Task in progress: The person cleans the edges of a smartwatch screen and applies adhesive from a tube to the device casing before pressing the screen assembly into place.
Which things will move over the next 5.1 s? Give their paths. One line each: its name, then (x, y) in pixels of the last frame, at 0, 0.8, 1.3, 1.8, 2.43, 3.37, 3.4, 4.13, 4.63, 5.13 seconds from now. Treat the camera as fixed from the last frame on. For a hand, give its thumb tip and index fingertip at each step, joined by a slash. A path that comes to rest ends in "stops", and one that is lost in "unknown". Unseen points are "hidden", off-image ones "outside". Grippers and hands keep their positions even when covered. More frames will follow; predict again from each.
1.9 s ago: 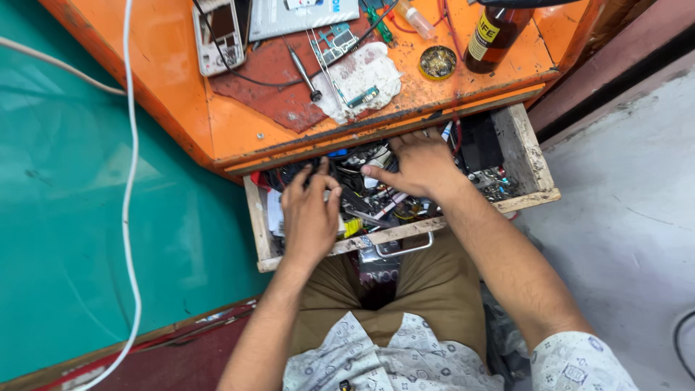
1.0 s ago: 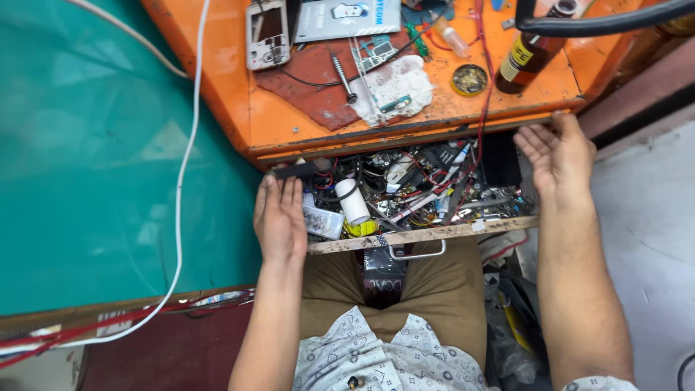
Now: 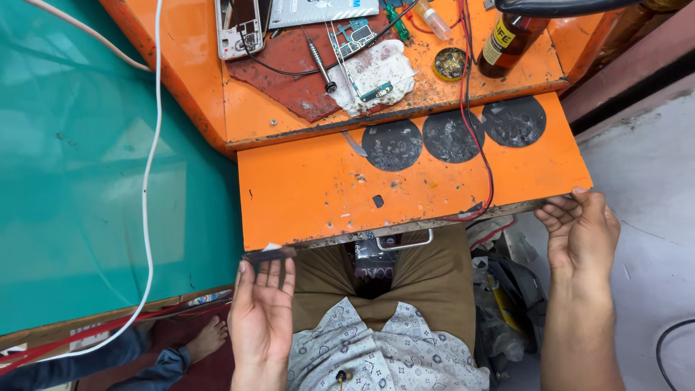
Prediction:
flat black pry tool with label: (268, 254) (291, 252) (339, 158) (401, 37) (411, 45) (403, 44) (403, 44) (400, 49) stops
orange sliding shelf with black circles: (410, 174) (413, 190) (405, 175) stops
left hand: (243, 265)/(251, 258) (255, 270)/(260, 262) (329, 159)/(328, 157) (339, 74)/(331, 63) (348, 236)/(360, 237) (349, 249)/(365, 255) (349, 249)/(365, 255) (345, 248)/(365, 257) (337, 243)/(362, 255) unknown
right hand: (582, 191)/(572, 192) (571, 209)/(563, 218) (428, 208)/(465, 150) (380, 52)/(373, 53) (382, 68)/(383, 58) (380, 74)/(380, 68) (380, 75)/(379, 69) (377, 80)/(376, 73) stops

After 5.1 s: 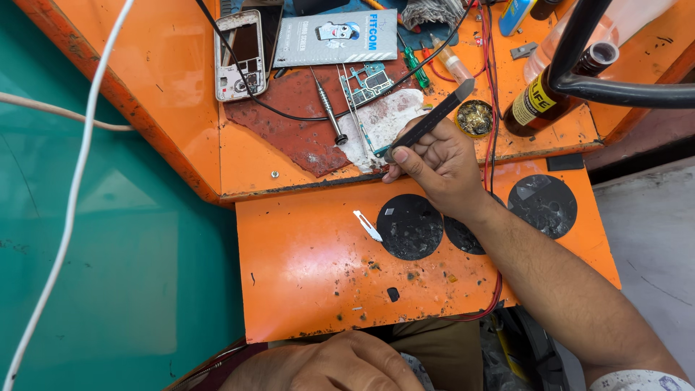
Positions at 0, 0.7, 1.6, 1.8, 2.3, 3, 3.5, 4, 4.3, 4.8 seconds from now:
flat black pry tool with label: (430, 119) (428, 122) (407, 160) (376, 216) (402, 176) (418, 174) (424, 165) (423, 157) (388, 141) (419, 166)
brown bottle with yellow label: (553, 95) (553, 95) (553, 95) (553, 95) (553, 95) (553, 95) (553, 95) (553, 95) (553, 95) (500, 40)
small steel scalpel blade: (367, 226) (367, 226) (367, 226) (367, 226) (251, 168) (246, 148) stops
right hand: (401, 153)/(400, 141) (398, 155)/(398, 144) (386, 201)/(385, 192) (377, 250)/(372, 243) (376, 207)/(376, 200) (391, 177)/(397, 166) (399, 171)/(398, 155) (394, 161)/(388, 152) (409, 141)/(398, 126) (386, 167)/(387, 152)

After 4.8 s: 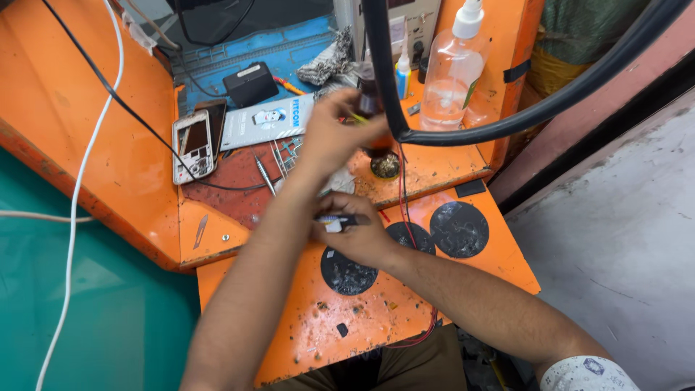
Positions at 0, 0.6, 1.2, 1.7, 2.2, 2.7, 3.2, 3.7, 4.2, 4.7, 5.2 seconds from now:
flat black pry tool with label: (341, 222) (346, 196) (344, 199) (346, 198) (339, 209) (344, 204) (349, 199) (333, 194) stops
brown bottle with yellow label: (372, 117) (260, 186) (261, 190) (261, 188) (335, 146) (444, 125) stops
left hand: (389, 124)/(377, 98) (255, 192)/(257, 168) (255, 186)/(266, 175) (260, 186)/(266, 173) (351, 154)/(333, 133) (461, 144)/(441, 108) (334, 218)/(322, 194) outside outside outside outside
right hand: (313, 228)/(312, 215) (325, 197)/(318, 193) (323, 197)/(314, 195) (325, 197)/(316, 196) (318, 214)/(311, 215) (317, 218)/(313, 214) (320, 216)/(312, 204) (315, 197)/(308, 197) stops

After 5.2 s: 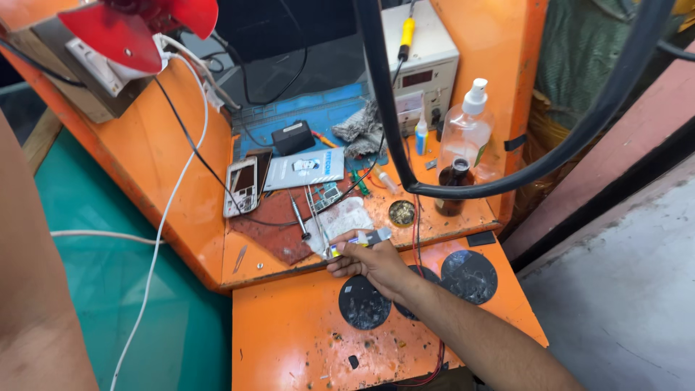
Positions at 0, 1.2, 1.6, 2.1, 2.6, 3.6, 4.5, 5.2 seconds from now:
flat black pry tool with label: (358, 243) (380, 242) (379, 242) (378, 244) (375, 252) (391, 242) stops
black smartwatch: hidden (292, 256) (258, 253) (317, 288) (327, 285) (338, 278) (347, 335) (342, 313)
left hand: (224, 23)/(206, 9) (282, 246)/(293, 240) (267, 261)/(270, 260) (327, 295)/(322, 275) (339, 299)/(330, 277) (337, 298)/(339, 264) (365, 344)/(356, 325) (356, 330)/(341, 302)
right hand: (343, 245)/(338, 245) (367, 241)/(358, 237) (367, 242)/(357, 239) (365, 247)/(357, 247) (355, 258)/(351, 254) (376, 242)/(368, 239) (382, 239)/(372, 238) (377, 245)/(367, 243)

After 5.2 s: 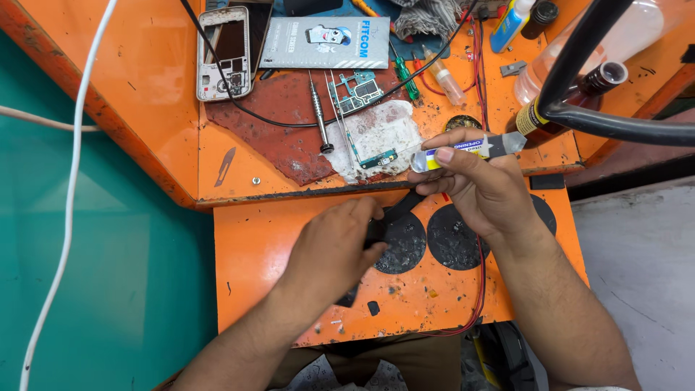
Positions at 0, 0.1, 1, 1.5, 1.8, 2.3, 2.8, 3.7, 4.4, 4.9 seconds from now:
flat black pry tool with label: (468, 151) (463, 154) (400, 196) (402, 204) (404, 200) (400, 202) (398, 203) (395, 203) (383, 214) (387, 208)
black smartwatch: (372, 230) (368, 231) (347, 227) stops
left hand: (387, 252)/(373, 217) (378, 252)/(369, 214) (353, 247)/(339, 218) (353, 246)/(343, 210) (355, 251)/(346, 212) (357, 252)/(343, 221) stops
right hand: (446, 152)/(429, 146) (439, 157)/(423, 152) (373, 209)/(370, 204) (379, 221)/(373, 218) (379, 217)/(372, 212) (375, 218)/(369, 212) (372, 219)/(368, 212) (370, 218)/(364, 210) (364, 227)/(359, 212) (364, 220)/(360, 210)

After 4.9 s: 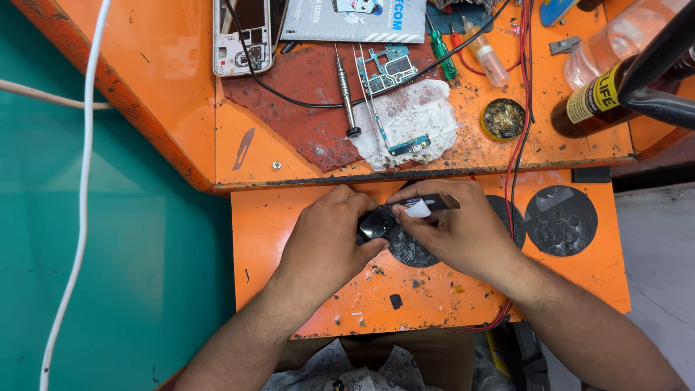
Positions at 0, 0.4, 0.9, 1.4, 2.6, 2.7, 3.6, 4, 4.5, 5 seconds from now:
left hand: (385, 247)/(370, 214) (386, 248)/(367, 204) (376, 243)/(366, 205) (371, 246)/(366, 207) (372, 245)/(365, 203) (372, 245)/(365, 202) (374, 245)/(369, 196) (375, 244)/(369, 196) (372, 240)/(364, 195) (372, 239)/(365, 196)
right hand: (396, 215)/(391, 203) (394, 212)/(389, 200) (398, 215)/(391, 203) (399, 220)/(384, 210) (389, 215)/(377, 208) (389, 216)/(377, 208) (388, 214)/(377, 204) (388, 216)/(376, 203) (393, 214)/(383, 203) (408, 215)/(390, 203)

